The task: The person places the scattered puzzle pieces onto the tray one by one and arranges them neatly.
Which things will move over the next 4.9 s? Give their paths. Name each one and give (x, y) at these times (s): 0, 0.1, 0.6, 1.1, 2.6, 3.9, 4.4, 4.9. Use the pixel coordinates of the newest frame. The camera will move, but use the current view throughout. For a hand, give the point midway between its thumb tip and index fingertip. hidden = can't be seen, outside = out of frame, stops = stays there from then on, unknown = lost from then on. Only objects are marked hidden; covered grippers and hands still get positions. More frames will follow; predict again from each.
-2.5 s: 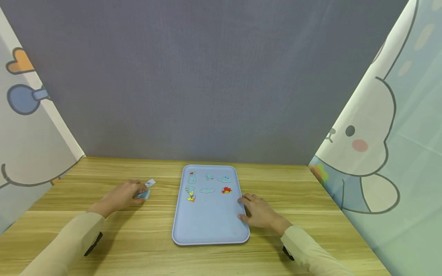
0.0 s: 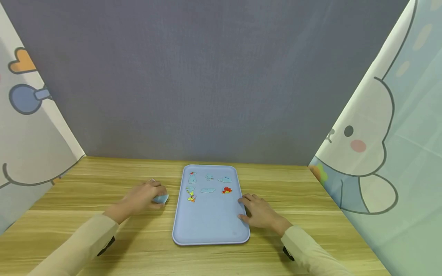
light blue triangular puzzle piece: (161, 199) (162, 199) (174, 203) (184, 205) (191, 210) stops
left hand: (160, 205) (162, 206) (173, 209) (184, 211) (191, 218) (167, 199) (153, 193) (143, 189)

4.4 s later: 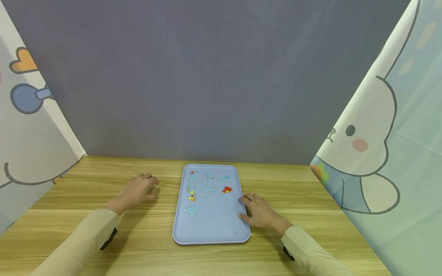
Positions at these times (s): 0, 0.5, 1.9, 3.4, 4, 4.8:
long blue puzzle piece with white end: hidden (147, 184) (147, 184) (152, 187) (160, 189) (181, 195)
left hand: (153, 192) (144, 189) (141, 189) (145, 192) (155, 194) (176, 201)

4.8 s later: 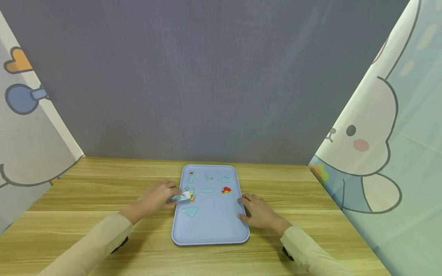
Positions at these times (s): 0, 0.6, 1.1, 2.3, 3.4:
long blue puzzle piece with white end: (180, 197) (193, 203) (203, 207) (211, 207) hidden
left hand: (175, 202) (189, 209) (198, 212) (207, 212) unknown

